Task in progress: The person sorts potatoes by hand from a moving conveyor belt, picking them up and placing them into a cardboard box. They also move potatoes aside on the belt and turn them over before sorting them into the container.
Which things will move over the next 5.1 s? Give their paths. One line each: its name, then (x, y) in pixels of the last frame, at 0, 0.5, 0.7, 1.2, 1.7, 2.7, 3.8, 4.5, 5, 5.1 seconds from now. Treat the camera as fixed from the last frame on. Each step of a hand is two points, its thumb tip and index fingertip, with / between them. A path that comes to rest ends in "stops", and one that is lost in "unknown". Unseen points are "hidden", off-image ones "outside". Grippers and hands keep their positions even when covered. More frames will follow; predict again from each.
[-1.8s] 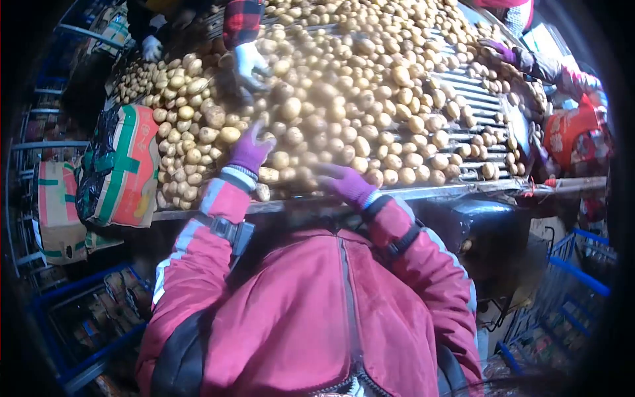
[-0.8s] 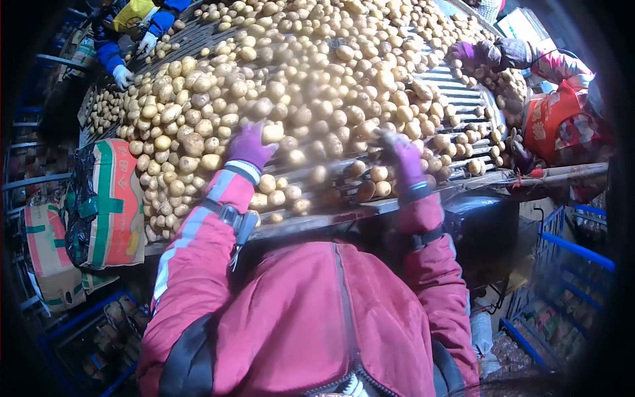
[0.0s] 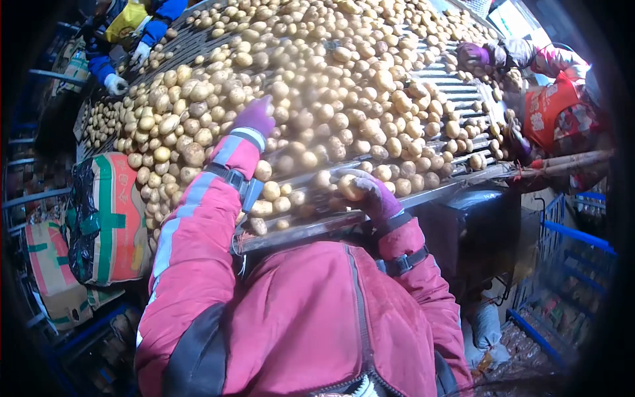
round yellow potato: (350, 188) (384, 214) (428, 232) hidden hidden hidden hidden hidden hidden hidden
left hand: (273, 120)/(269, 98) (370, 199)/(376, 170) (377, 194)/(382, 176) (336, 170)/(332, 151) (248, 178)/(239, 162) (322, 104)/(302, 83) (287, 152)/(274, 128) (287, 150)/(271, 128) (285, 152)/(269, 132) (285, 152)/(269, 133)
right hand: (354, 189)/(338, 175) (380, 191)/(371, 185) (445, 203)/(430, 202) (471, 206)/(471, 194) (279, 240)/(264, 231) (322, 173)/(317, 153) (380, 62)/(379, 51) (408, 60)/(405, 50) (449, 91)/(448, 81) (453, 101)/(453, 92)

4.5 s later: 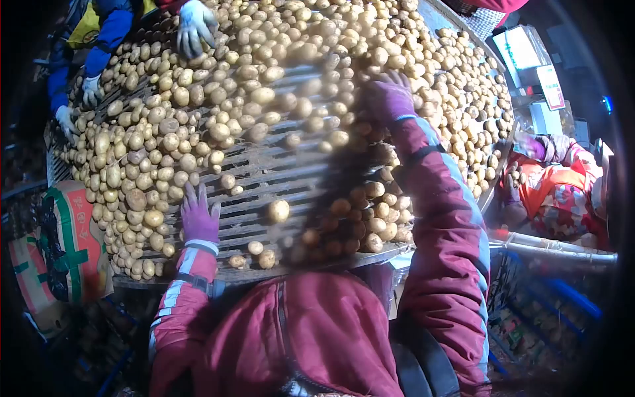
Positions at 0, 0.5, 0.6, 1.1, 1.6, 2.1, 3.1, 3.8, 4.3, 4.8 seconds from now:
left hand: (217, 205)/(201, 182) (217, 205)/(201, 184) (217, 205)/(201, 185) (216, 204)/(201, 183) (216, 204)/(201, 182) (216, 204)/(202, 183) (216, 204)/(201, 183) (216, 203)/(202, 182) (225, 197)/(213, 173) (409, 146)/(417, 126)
right hand: (369, 100)/(369, 87) (413, 143)/(417, 130) (417, 154)/(420, 143) (373, 185)/(374, 166) (429, 159)/(436, 147) (381, 168)/(386, 154) (384, 188)/(388, 177) (418, 166)/(423, 161) (416, 151)/(416, 150) (430, 214)/(412, 210)

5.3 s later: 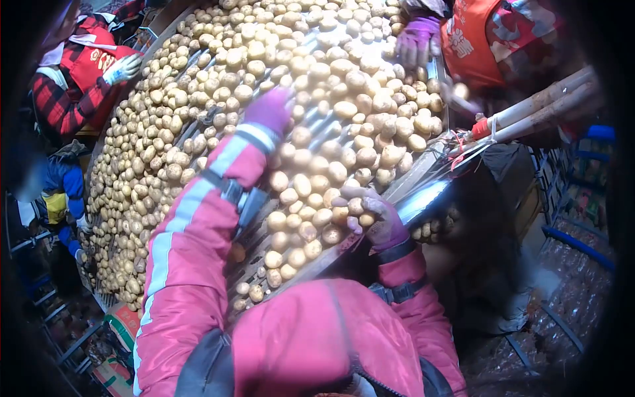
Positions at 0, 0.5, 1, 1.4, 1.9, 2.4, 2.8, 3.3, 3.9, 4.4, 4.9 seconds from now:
handful of small potatoes: (359, 211) (358, 209) (365, 218) (362, 225) (372, 236) (309, 255) (359, 267) (531, 261) hidden hidden hidden
left hand: (295, 105)/(295, 96) (310, 122)/(315, 118) (343, 130)/(341, 123) (355, 140)/(360, 122) (323, 134)/(328, 118) (292, 232)/(300, 211) (320, 212)/(322, 190) (340, 178)/(343, 172) (222, 205)/(236, 188) (207, 218)/(204, 201) (241, 180)/(231, 169)
right hand: (369, 191)/(347, 194) (377, 183)/(346, 184) (368, 196)/(346, 200) (363, 204)/(343, 204) (374, 214)/(355, 208) (304, 213)/(289, 217) (367, 235)/(341, 237) (543, 260)/(539, 253) (384, 213)/(377, 197) (288, 252)/(282, 243) (270, 215)/(265, 208)

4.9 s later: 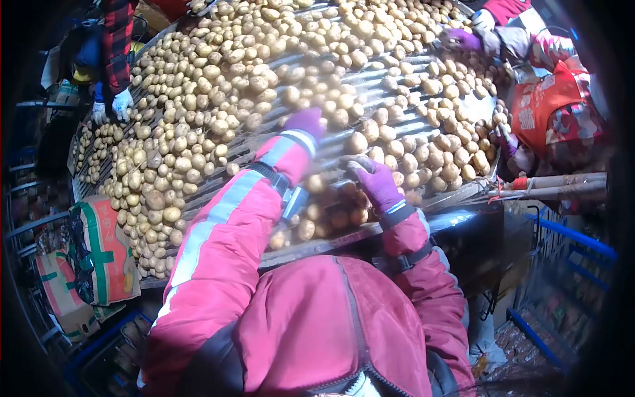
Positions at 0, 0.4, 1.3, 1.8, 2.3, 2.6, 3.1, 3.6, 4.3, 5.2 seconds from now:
handful of small potatoes: hidden hidden (224, 183) (276, 172) (308, 165) (314, 174) (315, 169) (314, 183) (286, 195) (259, 213)
left hand: (323, 126)/(316, 112) (302, 143)/(305, 137) (222, 174)/(228, 166) (269, 163)/(264, 143) (276, 150)/(274, 135) (220, 130)/(212, 120) (242, 162)/(235, 148) (242, 159)/(246, 154) (202, 182)/(213, 174) (210, 158)/(210, 155)
right hand: (352, 165)/(346, 158) (325, 110)/(322, 101) (288, 120)/(288, 119) (277, 151)/(264, 157) (298, 158)/(291, 160) (308, 153)/(298, 156) (311, 151)/(301, 156) (304, 184)/(294, 170) (277, 184)/(267, 184) (254, 200)/(244, 197)

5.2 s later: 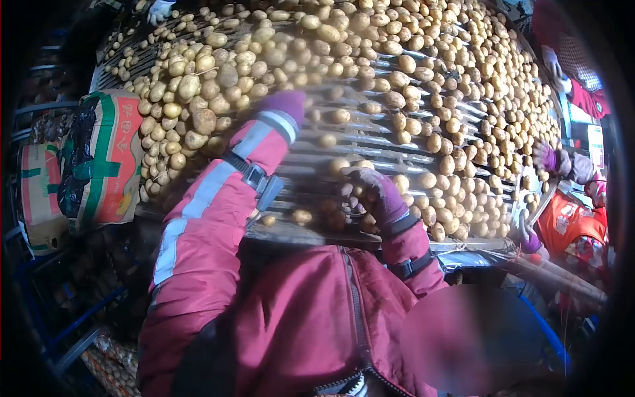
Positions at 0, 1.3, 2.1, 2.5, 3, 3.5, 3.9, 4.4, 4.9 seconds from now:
handful of small potatoes: (359, 197) (375, 196) (379, 270) (398, 317) (430, 381) hidden hidden hidden hidden
small brownish potato: hidden (319, 123) (345, 236) (393, 280) (412, 301) hidden hidden hidden hidden
left hand: (299, 105)/(298, 101) (328, 134)/(327, 126) (365, 228)/(374, 221) (408, 284)/(412, 272) (427, 303)/(424, 295) (442, 305)/(443, 298) (488, 349)/(496, 346) (459, 287)/(469, 280) (282, 124)/(271, 110)
right hand: (360, 180)/(347, 171) (380, 175)/(364, 173) (389, 259)/(381, 242) (415, 313)/(411, 297) (440, 383)/(445, 374) (468, 359)/(470, 351) (425, 354)/(427, 345) (439, 344)/(446, 331) (421, 264)/(415, 246)

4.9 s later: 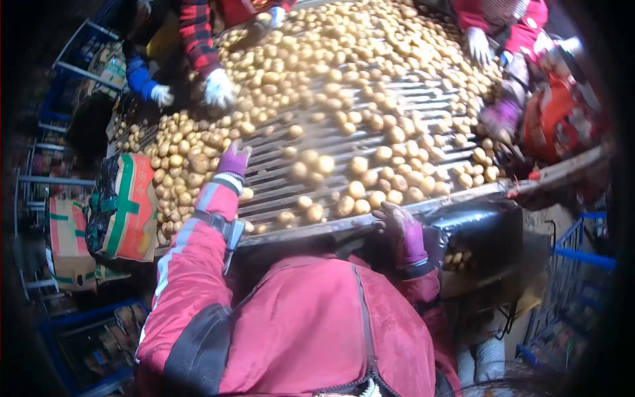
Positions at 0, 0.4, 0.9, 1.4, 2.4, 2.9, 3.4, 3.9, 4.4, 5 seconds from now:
handful of small potatoes: hidden hidden hidden hidden (316, 175) (317, 167) (328, 172) (342, 180) (332, 162) (339, 180)
left hand: (251, 148)/(244, 142) (252, 111)/(241, 100) (272, 120)/(264, 101) (306, 140)/(310, 129) (286, 95)/(287, 89) (290, 101)/(288, 97) (316, 89)/(317, 77) (305, 81)/(307, 79) (320, 122)/(325, 116) (319, 147)/(320, 137)
right hand: (392, 215)/(385, 206) (361, 192)/(355, 190) (329, 166)/(325, 167) (326, 165)/(322, 166) (316, 155)/(309, 163) (329, 139)/(311, 149) (332, 153)/(320, 161) (346, 157)/(332, 169) (349, 139)/(327, 148) (339, 163)/(334, 158)

